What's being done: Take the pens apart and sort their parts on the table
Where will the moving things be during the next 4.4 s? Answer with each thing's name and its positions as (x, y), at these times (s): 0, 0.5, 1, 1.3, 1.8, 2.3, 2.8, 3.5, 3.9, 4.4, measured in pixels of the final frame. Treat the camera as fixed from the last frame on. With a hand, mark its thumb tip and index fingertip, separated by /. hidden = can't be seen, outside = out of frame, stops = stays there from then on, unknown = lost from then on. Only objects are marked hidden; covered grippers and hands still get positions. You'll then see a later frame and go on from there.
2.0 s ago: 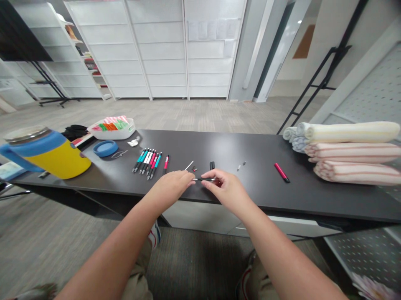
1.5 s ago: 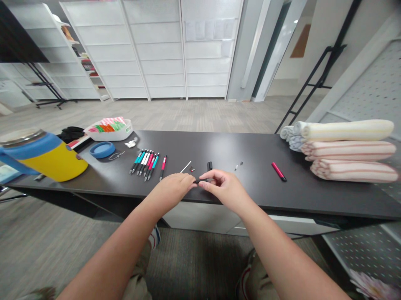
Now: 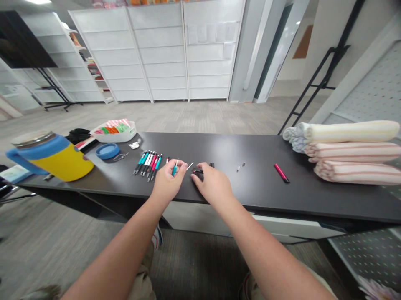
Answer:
teal pen: (174, 170) (174, 171) (178, 173) (182, 174) (189, 180) (192, 182) (193, 183) (196, 184) (195, 184) (198, 186)
black pen grip section: (198, 172) (196, 171) (202, 176) (204, 181) (217, 178) (224, 174) (220, 176) (219, 181) (216, 171) (214, 180)
left hand: (186, 165)/(184, 169) (184, 165)/(183, 169) (189, 169)/(191, 177) (195, 173)/(193, 179) (203, 180)/(201, 183) (206, 185)/(202, 188) (206, 186)/(198, 191) (205, 188)/(200, 192) (206, 189)/(205, 191) (206, 190)/(202, 193)
right hand: (195, 175)/(198, 169) (193, 172)/(196, 170) (192, 173)/(194, 169) (193, 180)/(193, 173) (203, 178)/(203, 180) (209, 171)/(209, 173) (205, 174)/(204, 176) (206, 180)/(204, 180) (217, 174)/(215, 173) (212, 185)/(209, 182)

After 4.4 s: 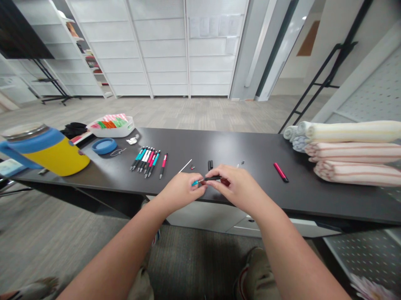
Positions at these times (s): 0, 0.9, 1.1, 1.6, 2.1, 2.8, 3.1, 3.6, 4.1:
teal pen: (195, 183) (199, 187) (200, 187) (200, 187) (200, 188) (200, 188) (201, 188) (201, 189) (207, 163)
black pen grip section: (212, 178) (209, 185) (210, 186) (209, 186) (209, 187) (210, 186) (209, 186) (211, 187) (215, 173)
left hand: (203, 187)/(199, 191) (203, 190)/(201, 190) (204, 190)/(202, 190) (204, 190)/(202, 189) (205, 190)/(202, 189) (205, 190)/(202, 189) (204, 190)/(203, 189) (204, 191)/(202, 190) (189, 161)/(183, 153)
right hand: (209, 183)/(207, 180) (205, 189)/(206, 186) (204, 189)/(207, 188) (207, 190)/(208, 186) (207, 189)/(210, 189) (208, 191)/(210, 189) (208, 189)/(211, 191) (209, 189)/(213, 195) (213, 176)/(217, 180)

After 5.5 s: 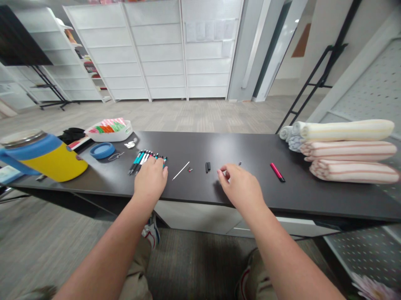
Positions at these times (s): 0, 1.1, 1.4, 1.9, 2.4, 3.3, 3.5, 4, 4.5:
red pen barrel: (277, 172) (258, 154) (214, 165) (210, 170) (235, 161) (224, 170) (218, 173) (213, 174) (210, 176)
white ink refill: (181, 171) (183, 167) (182, 163) (187, 162) (181, 161) (197, 162) (201, 164) (194, 161) (195, 162)
small white plastic pen insert: (234, 168) (234, 168) (234, 168) (234, 168) (225, 169) (207, 173) (200, 174) (196, 170) (196, 173)
left hand: (166, 168)/(164, 166) (177, 172)/(174, 176) (174, 168)/(173, 170) (176, 167)/(182, 163) (173, 167)/(176, 165) (199, 179)/(196, 173) (198, 178)/(199, 175) (192, 173)/(194, 171) (193, 175)/(195, 173)
right hand: (221, 172)/(223, 174) (258, 161)/(260, 161) (216, 172)/(215, 172) (213, 175)/(210, 173) (232, 167)/(233, 164) (210, 169)/(209, 174) (204, 172)/(203, 177) (207, 174)/(204, 177) (204, 178)/(202, 179)

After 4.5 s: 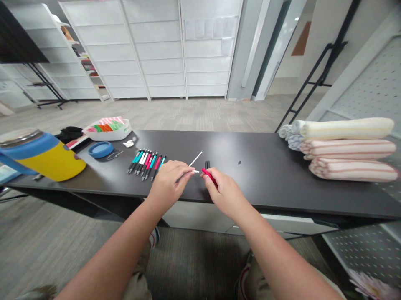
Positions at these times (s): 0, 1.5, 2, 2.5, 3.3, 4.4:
red pen barrel: (209, 175) (225, 171) (221, 169) (218, 177) (212, 183) (185, 167)
white ink refill: (195, 160) (199, 173) (198, 172) (198, 172) (197, 179) (171, 155)
small white plastic pen insert: (196, 172) (211, 172) (207, 170) (208, 172) hidden hidden
left hand: (192, 174)/(195, 172) (189, 176)/(193, 173) (189, 177)/(193, 179) (189, 176)/(191, 177) (192, 182)/(196, 180) (181, 161)/(181, 162)
right hand: (204, 177)/(202, 178) (212, 174)/(212, 176) (215, 171)/(213, 171) (213, 178)/(208, 177) (207, 185)/(202, 181) (194, 172)/(192, 168)

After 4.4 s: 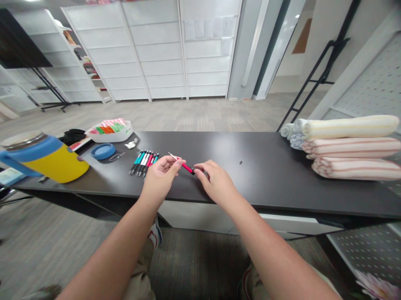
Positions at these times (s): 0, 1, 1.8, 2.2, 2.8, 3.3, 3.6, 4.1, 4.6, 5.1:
red pen barrel: (186, 167) (165, 166) (177, 160) (182, 162) stops
white ink refill: (172, 156) (157, 153) (166, 150) stops
left hand: (182, 162)/(182, 163) (163, 153)/(168, 160) (170, 147)/(173, 155) (172, 147)/(176, 156) stops
right hand: (195, 172)/(193, 168) (200, 176)/(197, 176) (196, 171)/(198, 172) (195, 172)/(197, 171) (197, 169)/(195, 173) stops

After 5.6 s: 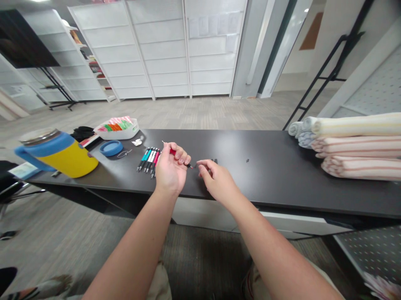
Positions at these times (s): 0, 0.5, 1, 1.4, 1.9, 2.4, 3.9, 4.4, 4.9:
red pen barrel: (177, 156) (172, 156) (177, 158) (184, 159) (203, 168) (206, 169) (201, 166) (200, 165) (195, 165)
white ink refill: (164, 142) (169, 149) (178, 151) (186, 153) (208, 164) (210, 165) (207, 162) (205, 161) (201, 161)
black pen grip section: (215, 161) (215, 161) (215, 161) (215, 161) (215, 161) (215, 161) (215, 161) (214, 164) (209, 170)
left hand: (169, 141)/(175, 151) (176, 153)/(180, 155) (180, 156)/(185, 158) (187, 159)/(191, 161) (205, 170)/(206, 173) (208, 171)/(208, 177) (203, 168)/(203, 172) (202, 167)/(201, 171) (198, 166)/(197, 170)
right hand: (200, 168)/(196, 167) (194, 168)/(197, 167) (197, 169)/(198, 168) (199, 167)/(198, 167) (214, 160)/(214, 158) (213, 165)/(212, 163) (227, 164)/(226, 159) (211, 166)/(212, 165) (211, 169)/(212, 170)

